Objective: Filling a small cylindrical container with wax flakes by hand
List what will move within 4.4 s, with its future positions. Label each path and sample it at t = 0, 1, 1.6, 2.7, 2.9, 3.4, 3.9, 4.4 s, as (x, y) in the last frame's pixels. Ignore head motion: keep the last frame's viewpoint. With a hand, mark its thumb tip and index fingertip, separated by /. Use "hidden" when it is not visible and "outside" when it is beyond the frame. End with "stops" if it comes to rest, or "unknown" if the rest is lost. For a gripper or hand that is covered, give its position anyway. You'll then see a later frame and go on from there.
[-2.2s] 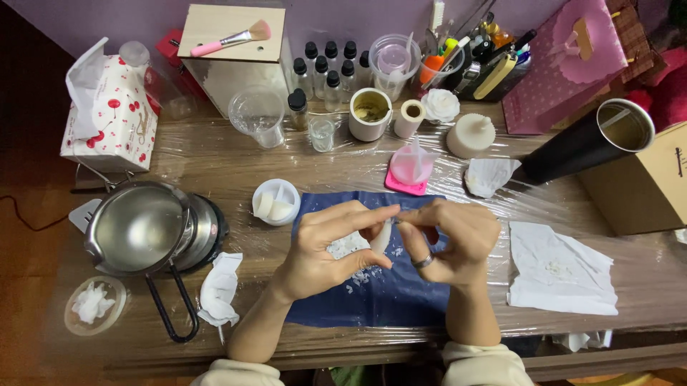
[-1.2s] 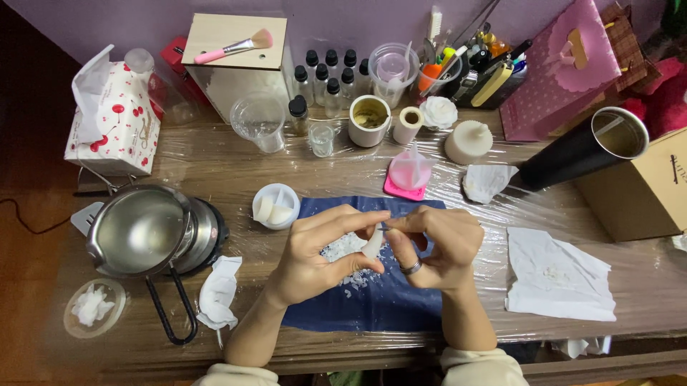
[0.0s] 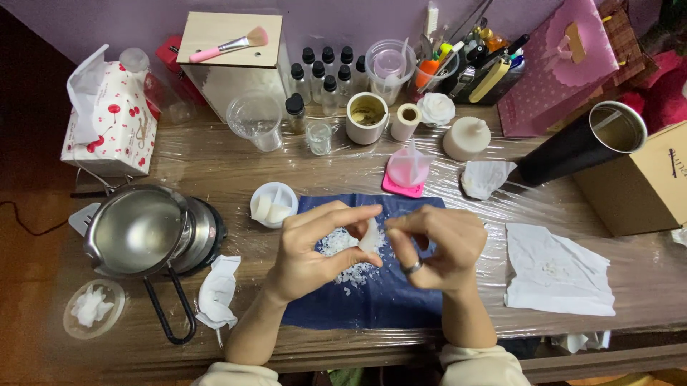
curved white wax piece: (370, 236) (372, 232) (374, 238) (362, 223) (366, 223) (364, 221) (376, 220) (386, 218)
thin metal carving tool: (389, 227) (384, 222) (391, 220) (371, 234) (384, 226) (382, 221) (393, 216) (401, 214)
left hand: (383, 254)/(380, 210) (382, 244)/(385, 206) (383, 250)/(388, 213) (372, 234)/(371, 201) (378, 236)/(377, 201) (375, 228)/(374, 196) (375, 228)/(378, 214) (385, 233)/(385, 208)
right hand: (386, 231)/(385, 232) (386, 222)/(390, 223) (392, 224)/(394, 224) (374, 233)/(376, 240) (384, 230)/(386, 237) (381, 221)/(390, 232) (394, 218)/(396, 218) (400, 212)/(401, 213)

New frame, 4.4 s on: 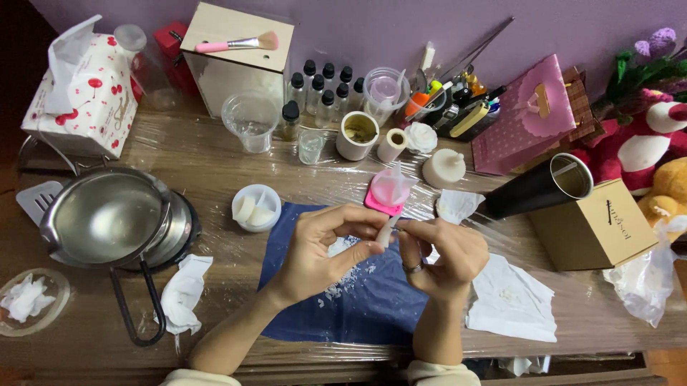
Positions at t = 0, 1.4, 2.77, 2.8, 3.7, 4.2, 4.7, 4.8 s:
curved white wax piece: (386, 232) (381, 240) (385, 239) (385, 241) (389, 247) (382, 241) (377, 236) (378, 236)
thin metal carving tool: (397, 229) (392, 236) (390, 246) (395, 243) (402, 238) (391, 240) (385, 244) (385, 250)
left hand: (384, 245)/(386, 222) (386, 259)/(392, 222) (386, 248)/(394, 223) (387, 250)/(395, 224) (395, 265)/(402, 220) (387, 253)/(397, 220) (379, 248)/(389, 219) (379, 246)/(389, 219)
right hand: (397, 227)/(398, 228) (392, 236)/(397, 239) (390, 244)/(394, 249) (393, 242)/(398, 249) (398, 238)/(399, 235) (387, 242)/(391, 239) (384, 245)/(384, 246) (384, 251)/(386, 254)

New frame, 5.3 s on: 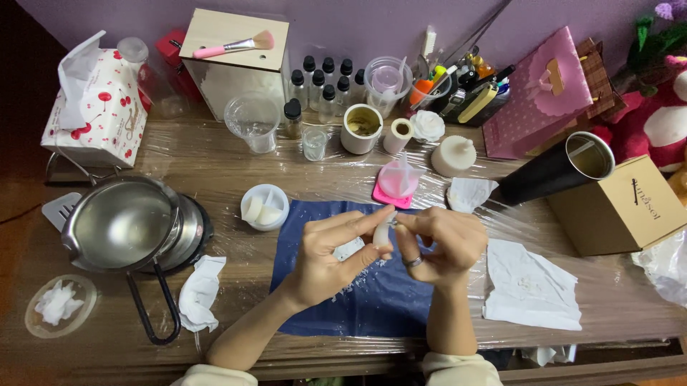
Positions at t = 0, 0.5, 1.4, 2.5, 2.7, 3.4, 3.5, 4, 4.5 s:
curved white wax piece: (382, 231) (370, 225) (373, 229) (382, 241) (385, 242) (384, 247) (383, 247) (380, 238) (389, 246)
thin metal carving tool: (394, 222) (381, 236) (379, 237) (388, 249) (400, 234) (402, 234) (399, 237) (386, 249) (409, 237)
left hand: (388, 243)/(392, 209) (370, 236)/(377, 207) (374, 237)/(382, 213) (386, 252)/(391, 229) (389, 251)/(396, 226) (395, 268)/(393, 235) (393, 264)/(390, 231) (386, 255)/(383, 231) (398, 260)/(393, 227)
right hand: (392, 225)/(395, 223) (380, 238)/(380, 236) (376, 238)/(375, 239) (387, 250)/(386, 248) (400, 238)/(398, 234) (399, 238)/(397, 230) (397, 239)/(395, 234) (389, 246)/(386, 245) (414, 238)/(408, 233)

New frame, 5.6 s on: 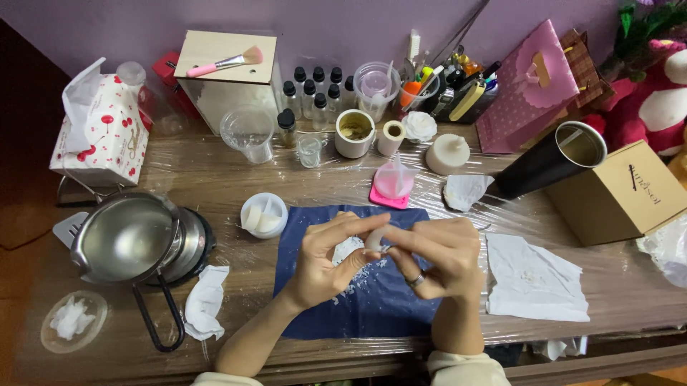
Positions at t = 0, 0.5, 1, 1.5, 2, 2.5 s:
curved white wax piece: (376, 237) (380, 244) (371, 240) (371, 237) (375, 242) (362, 239)
thin metal carving tool: (385, 249) (392, 233) (380, 244) (377, 250) (387, 234) (372, 249)
left hand: (381, 250)/(385, 219) (380, 259)/(400, 220) (371, 254)/(385, 216) (370, 248)/(382, 217) (378, 258)/(391, 225) (365, 254)/(375, 223)
right hand: (395, 245)/(379, 234) (394, 230)/(388, 227) (385, 240)/(376, 239) (386, 247)/(374, 243) (393, 233)/(387, 228) (378, 246)/(366, 244)

